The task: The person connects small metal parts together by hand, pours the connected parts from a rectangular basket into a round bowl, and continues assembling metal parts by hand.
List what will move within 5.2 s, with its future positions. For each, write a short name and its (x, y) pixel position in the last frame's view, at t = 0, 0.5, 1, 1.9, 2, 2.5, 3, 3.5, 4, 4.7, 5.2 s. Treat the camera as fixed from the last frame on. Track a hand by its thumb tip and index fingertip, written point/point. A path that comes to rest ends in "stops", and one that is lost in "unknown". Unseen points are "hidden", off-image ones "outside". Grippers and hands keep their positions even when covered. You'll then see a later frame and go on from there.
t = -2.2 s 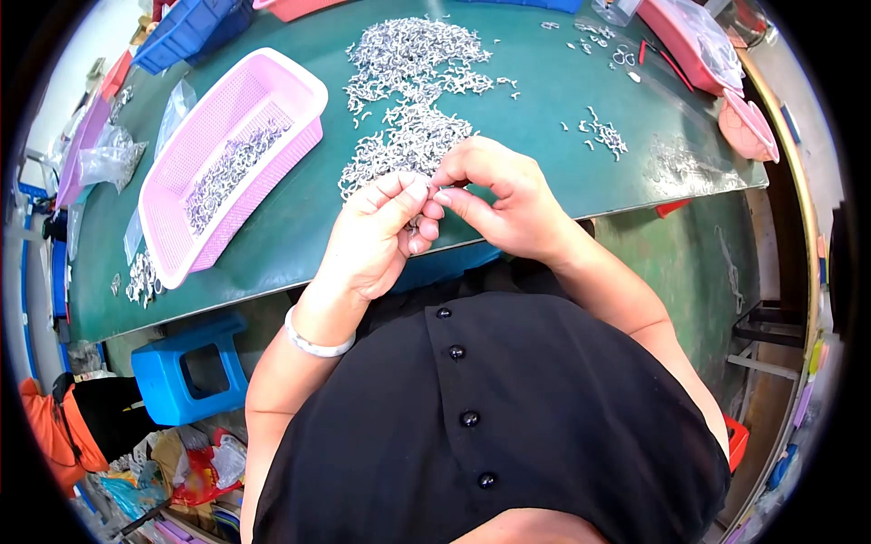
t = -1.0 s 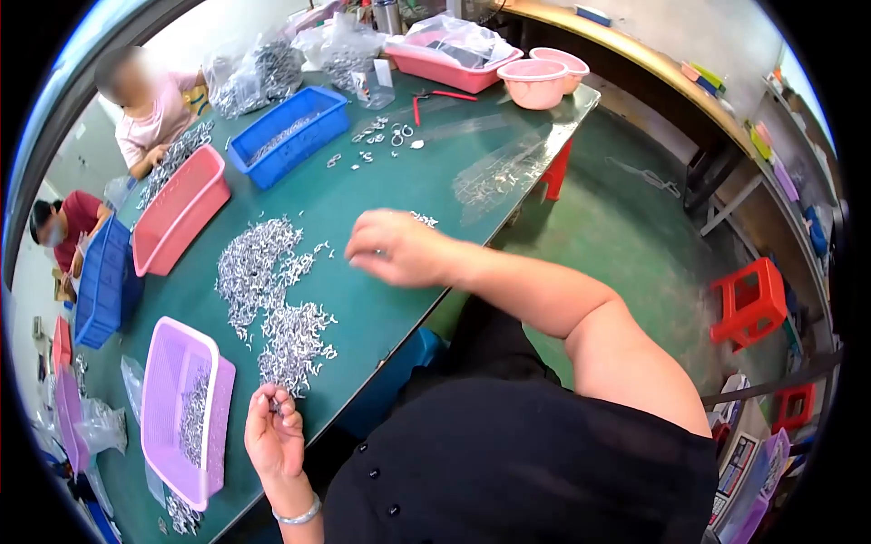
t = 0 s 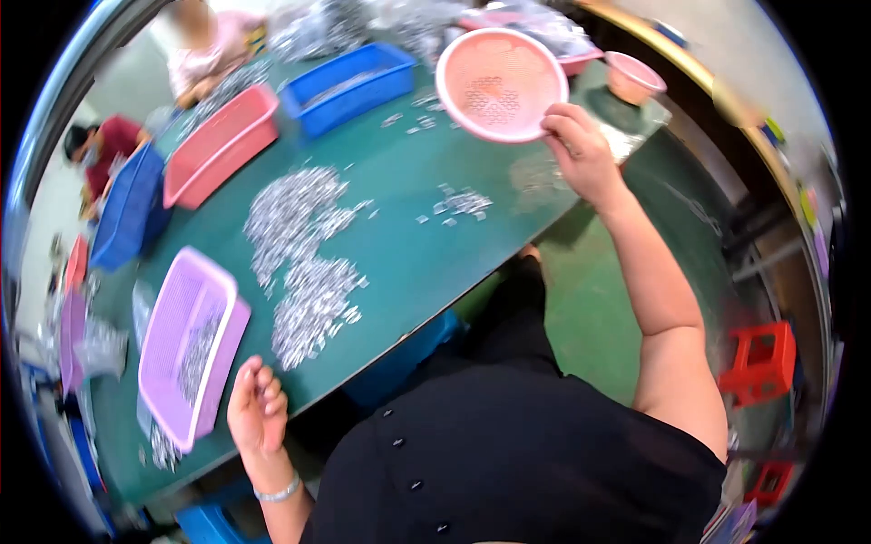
purple rectangular mesh basket: (191, 348) (190, 351) (186, 376) (151, 203) (167, 174) (171, 157) (150, 186) (130, 199) (120, 234) (120, 248) (118, 232)
round pink mesh bowl: (499, 86) (214, 203) (189, 241) (180, 274) stops
left hand: (245, 371)/(254, 361) (173, 415)/(218, 408) (194, 448)/(207, 455) (137, 316)/(165, 313) (145, 311)/(164, 311) (178, 290)/(172, 278) (192, 285)/(188, 277) (194, 287)/(190, 278) (193, 290)/(190, 279) (186, 282)/(185, 274) (161, 266)/(163, 261)
right hand: (548, 135)/(546, 124) (257, 196)/(246, 187) (221, 232)/(214, 223) (160, 130)/(169, 125) (166, 113)/(174, 112) (165, 110)/(167, 77) (133, 152)/(115, 115) (121, 181)/(83, 163) (132, 216)/(72, 233) (150, 220)/(82, 249) (141, 198)/(79, 187)

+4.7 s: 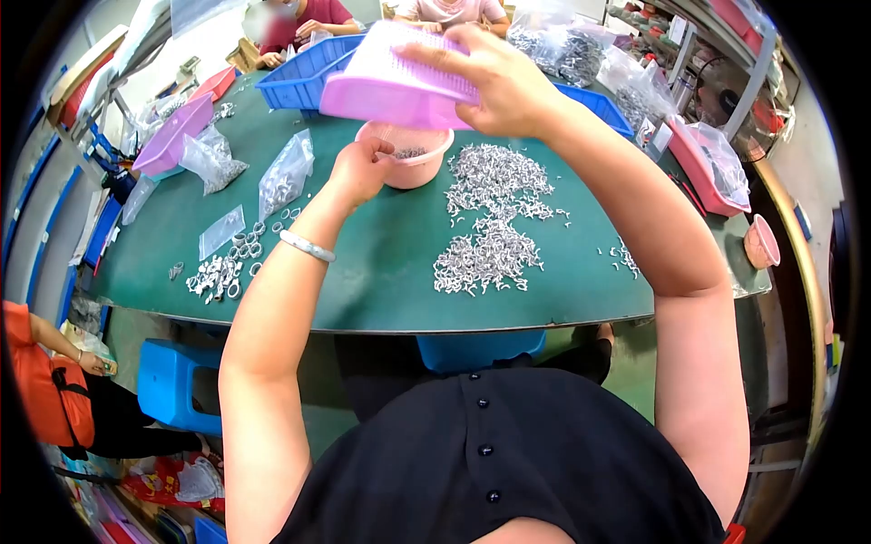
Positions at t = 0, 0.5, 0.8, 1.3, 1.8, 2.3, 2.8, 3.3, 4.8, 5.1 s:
purple rectangular mesh basket: (401, 82) (418, 69) (433, 69) (463, 110) (386, 251) (346, 243) (355, 243) stops
round pink mesh bowl: (406, 152) (406, 152) (406, 152) (406, 152) (406, 152) (410, 134) (414, 142) stops
left hand: (392, 160)/(390, 154) (386, 130)/(384, 128) (402, 101)/(396, 99) (390, 199)/(373, 162) (322, 347)/(307, 356) (400, 302)/(373, 308) (472, 320)/(470, 328) (456, 324)/(464, 331) (458, 300)/(472, 302) (463, 300)/(475, 298)
right hand: (465, 90)/(402, 45) (487, 70)/(448, 7) (512, 67)/outside (570, 84)/(550, 73) (522, 163)/(505, 141) (428, 152)/(427, 145) (504, 273)/(500, 265) (477, 294)/(478, 290) (500, 293)/(500, 291) (500, 290)/(500, 285)

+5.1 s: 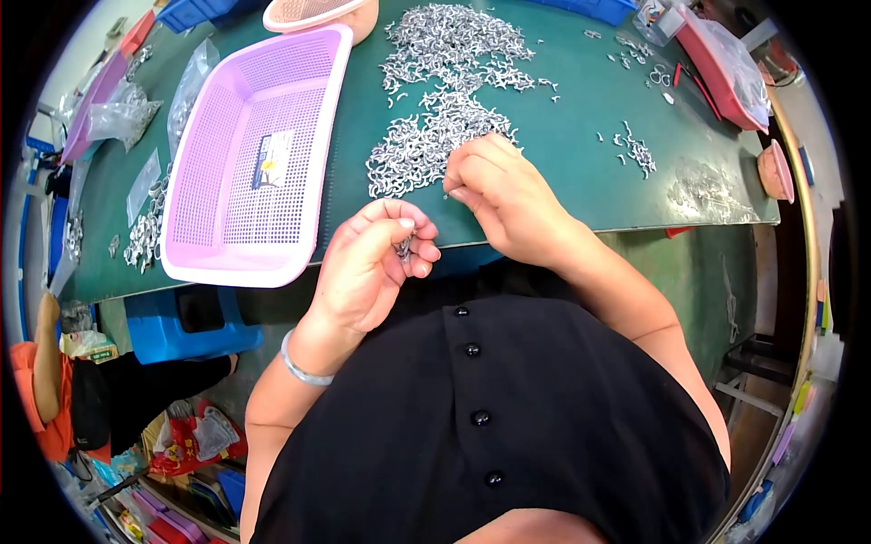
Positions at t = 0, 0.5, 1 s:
left hand: (402, 216)/(422, 211) (428, 197)/(439, 205) (426, 201)/(434, 200)
right hand: (459, 196)/(457, 188) (475, 190)/(464, 174) (477, 188)/(475, 180)

